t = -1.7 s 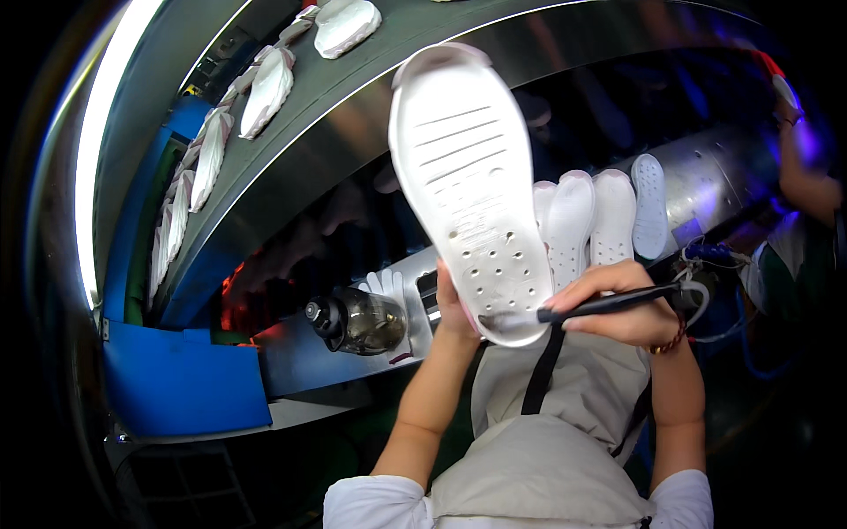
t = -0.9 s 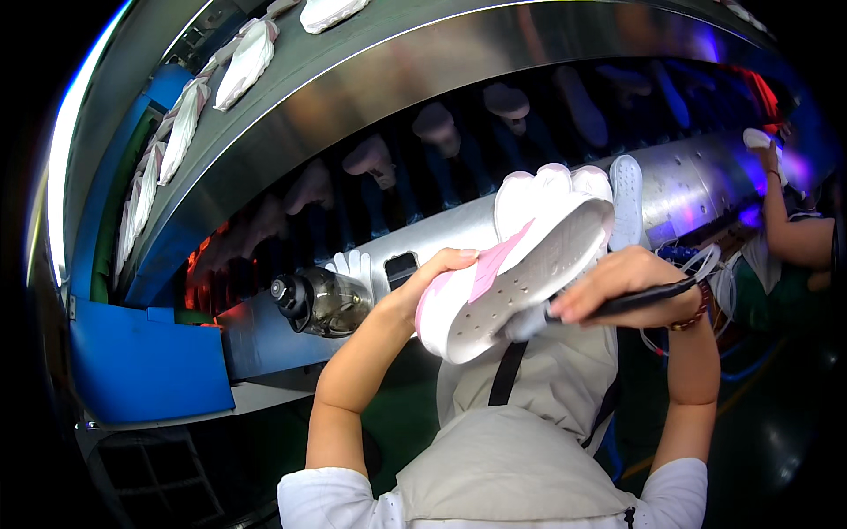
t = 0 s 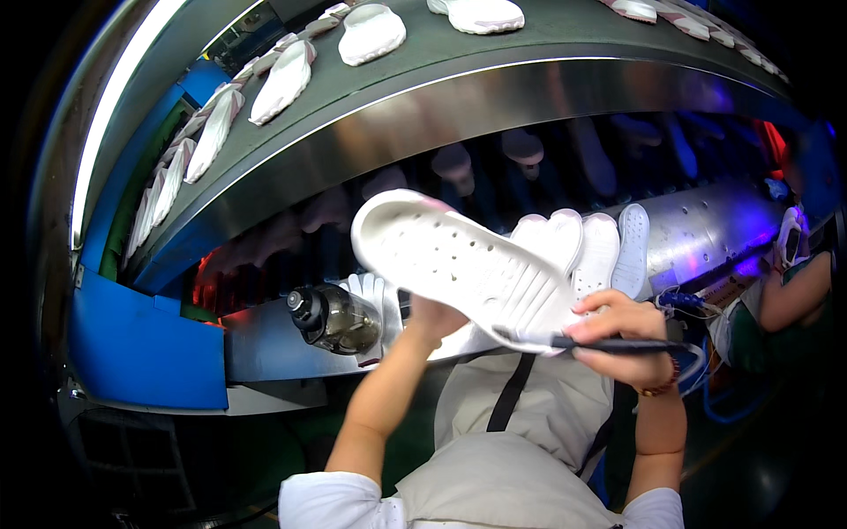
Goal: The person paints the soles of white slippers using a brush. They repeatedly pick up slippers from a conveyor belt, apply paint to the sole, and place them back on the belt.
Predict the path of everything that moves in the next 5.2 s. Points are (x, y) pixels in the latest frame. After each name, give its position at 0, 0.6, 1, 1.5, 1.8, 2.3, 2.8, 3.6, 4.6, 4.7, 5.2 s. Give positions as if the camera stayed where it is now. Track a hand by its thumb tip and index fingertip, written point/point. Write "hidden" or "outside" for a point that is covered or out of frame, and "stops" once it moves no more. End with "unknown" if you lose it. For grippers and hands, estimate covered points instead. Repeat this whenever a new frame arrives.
white slipper sole with pink trim: (463, 271) (480, 282) (457, 258) (500, 207) (535, 212) (560, 288) (535, 299) (528, 273) (558, 10) stops
white slipper sole with pink trim: hidden hidden hidden hidden hidden hidden hidden (621, 10) (621, 10) (621, 10) (601, 3)
black-handled brush with tube: (596, 344) (582, 332) (569, 354) (561, 347) (577, 340) (595, 332) (625, 306) (609, 255) (652, 271) (657, 274) (647, 292)
left hand: (410, 255)/(471, 242) (420, 251)/(496, 228) (391, 238)/(459, 206) (427, 276)/(494, 243) (463, 256)/(511, 236) (530, 255)/(550, 280) (515, 266)/(518, 293) (489, 264)/(523, 269) (562, 9)/(598, 31) (617, 8)/(622, 34) (627, 33)/(617, 16)
right hand: (576, 359)/(574, 340) (550, 355)/(546, 344) (558, 362)/(555, 345) (552, 362)/(552, 340) (569, 357)/(559, 337) (587, 352)/(578, 342) (609, 322)/(598, 315) (598, 260)/(591, 248) (671, 281)/(665, 272) (672, 283)/(666, 275) (645, 299)/(647, 286)

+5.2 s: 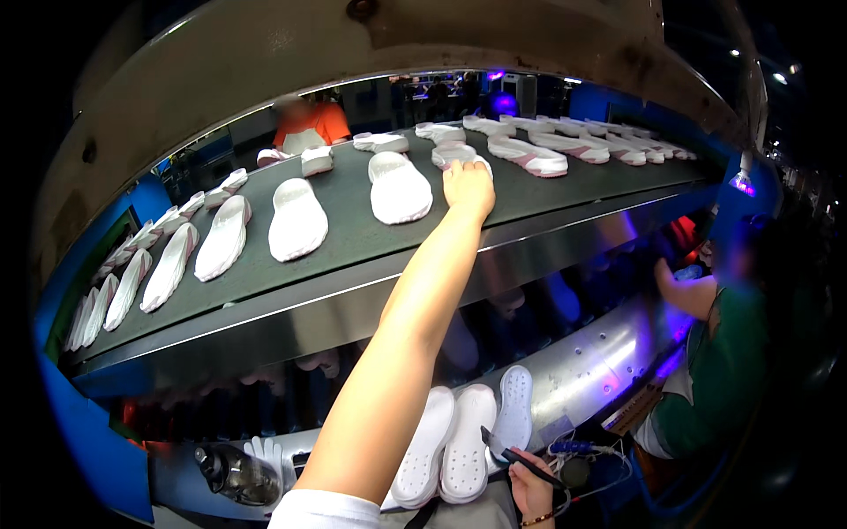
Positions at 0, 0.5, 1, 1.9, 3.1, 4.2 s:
white slipper sole with pink trim: (459, 159) (486, 251) (406, 488) (361, 459) (334, 439) (415, 434)
black-handled brush with tube: (519, 460) (517, 455) (516, 440) (421, 522) (445, 507) (462, 522)
left hand: (486, 188)/(477, 169) (468, 261)/(452, 248) (361, 456)/(428, 470) (319, 445)/(366, 433) (282, 433)/(352, 406) (354, 455)/(395, 449)
right hand: (516, 468)/(519, 454) (514, 456)/(518, 448) (517, 442)/(520, 433) (403, 520)/(402, 512) (436, 516)/(425, 506) outside/(437, 521)

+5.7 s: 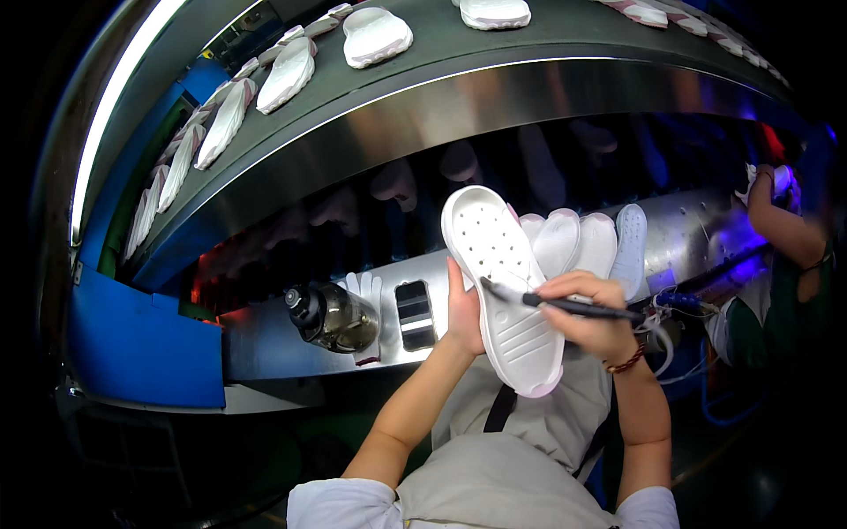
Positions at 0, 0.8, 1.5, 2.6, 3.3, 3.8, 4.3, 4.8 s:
white slipper sole with pink trim: (503, 291) (453, 256) (509, 201) (543, 294) (514, 281) (552, 262) (537, 243) (526, 246)
black-handled brush with tube: (562, 304) (567, 367) (561, 341) (608, 320) (627, 312) (569, 289) (558, 246) (570, 230)
left hand: (441, 257)/(507, 244) (379, 236)/(448, 201) (437, 261)/(492, 235) (506, 270)/(517, 289) (453, 274)/(475, 276) (513, 268)/(525, 260) (514, 259)/(522, 249) (500, 259)/(510, 253)
right hand: (550, 314)/(548, 299) (558, 372)/(553, 356) (555, 356)/(550, 339) (602, 336)/(594, 326) (619, 320)/(611, 307) (557, 290)/(555, 294) (544, 232)/(549, 259) (563, 211)/(560, 234)

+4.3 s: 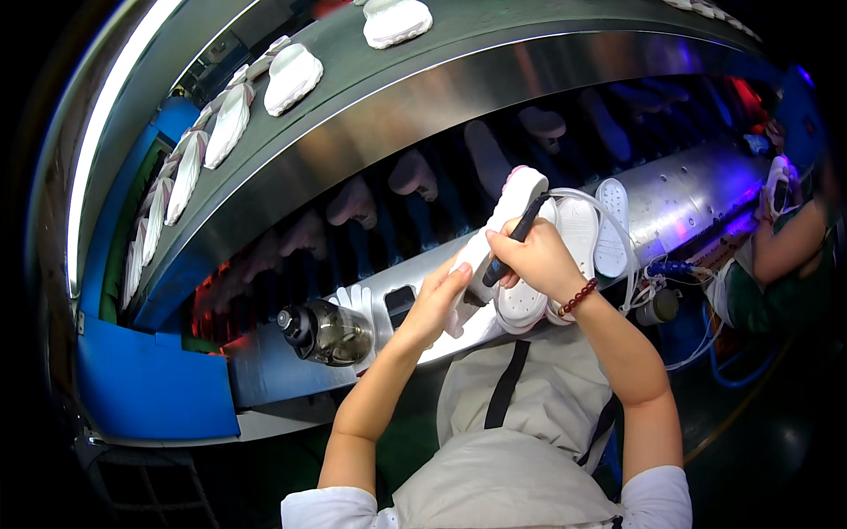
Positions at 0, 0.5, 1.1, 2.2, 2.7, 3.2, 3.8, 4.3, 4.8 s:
white slipper sole with pink trim: (492, 245) (484, 249) (474, 252) (490, 259) (491, 250) (489, 249) (484, 242) (485, 243) (490, 247)
black-handled brush with tube: (510, 247) (527, 226) (502, 257) (530, 301) (550, 253) (536, 282) (564, 249) (537, 268) (540, 285)
left hand: (468, 266)/(481, 252) (456, 267)/(471, 257) (454, 271)/(476, 258) (459, 261)/(488, 253) (465, 261)/(489, 248) (484, 263)/(481, 238) (456, 261)/(481, 250) (465, 259)/(488, 244) (485, 264)/(482, 240)
right hand: (492, 235)/(503, 261) (514, 207)/(517, 231) (497, 265)/(498, 240) (528, 302)/(526, 293) (540, 253)/(541, 248) (528, 278)/(528, 275) (589, 227)/(572, 241) (535, 259)/(533, 263) (536, 279)/(537, 282)

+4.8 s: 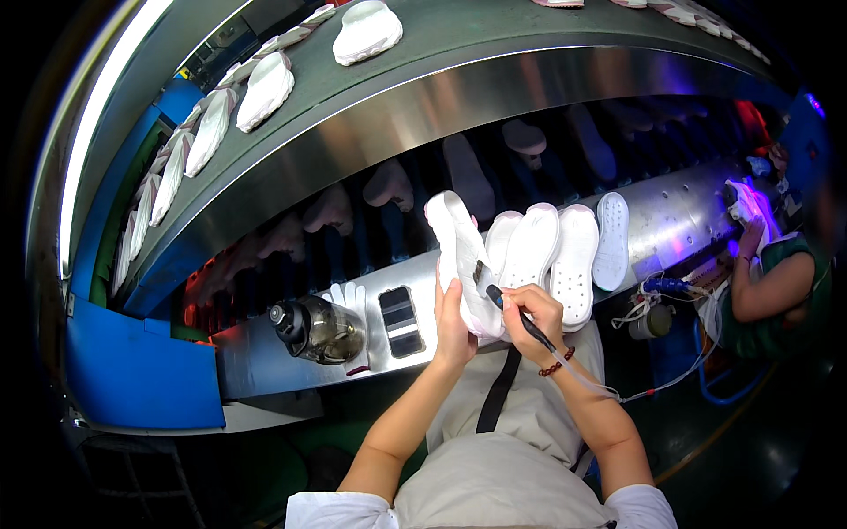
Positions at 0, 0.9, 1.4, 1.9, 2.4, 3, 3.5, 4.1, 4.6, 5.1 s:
white slipper sole with pink trim: (464, 264) (466, 250) (475, 248) (479, 244) (481, 241) (488, 244) (495, 252) (499, 261) (500, 276) (478, 268)
black-handled brush with tube: (512, 308) (549, 276) (520, 310) (517, 320) (583, 279) (598, 284) (596, 280) (597, 273) (601, 271) (613, 267)
left hand: (457, 282)/(457, 256) (433, 274)/(463, 258) (428, 276)/(465, 258) (425, 277)/(466, 254) (433, 272)/(471, 246) (439, 270)/(482, 241) (448, 274)/(487, 251) (459, 277)/(493, 257) (465, 306)/(501, 286) (489, 338)/(498, 284)
right hand: (509, 302)/(509, 305) (569, 262)/(557, 270) (527, 333)/(518, 322) (528, 347)/(514, 341) (584, 310)/(584, 294) (622, 289)/(612, 275) (625, 277)/(612, 274) (621, 272)/(611, 269) (628, 272)/(617, 269) (641, 271)/(632, 264)

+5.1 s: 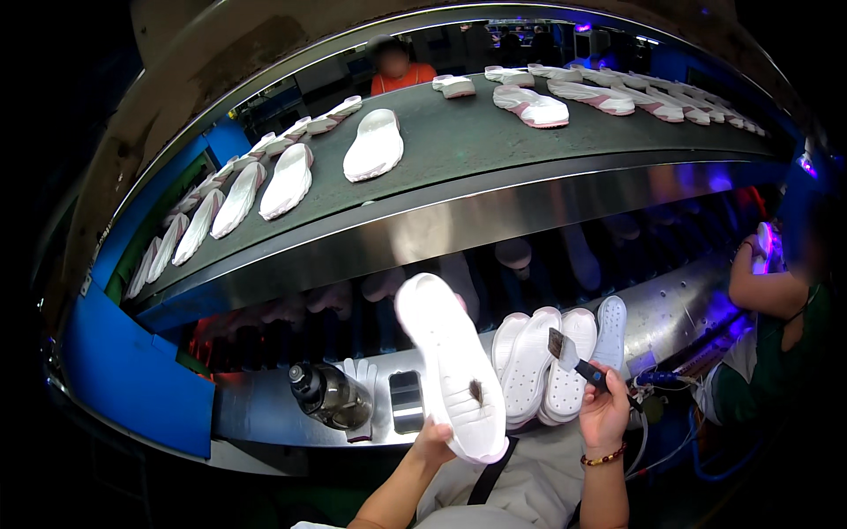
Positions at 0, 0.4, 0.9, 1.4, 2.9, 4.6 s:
white slipper sole with pink trim: (451, 368) (240, 386) (212, 391) (222, 389) (414, 330) (510, 353)
black-handled brush with tube: (586, 370) (678, 340) (705, 336) (705, 334) (635, 352) (628, 343)
left hand: (450, 429)/(471, 383) (372, 356)/(272, 374) (347, 336)/(228, 387) (351, 338)/(238, 385) (430, 422)/(427, 331) (503, 421)/(519, 373)
right hand: (615, 374)/(606, 367) (679, 405)/(690, 365) (688, 415)/(710, 378) (694, 411)/(712, 372) (635, 379)/(633, 357) (538, 393)/(542, 382)

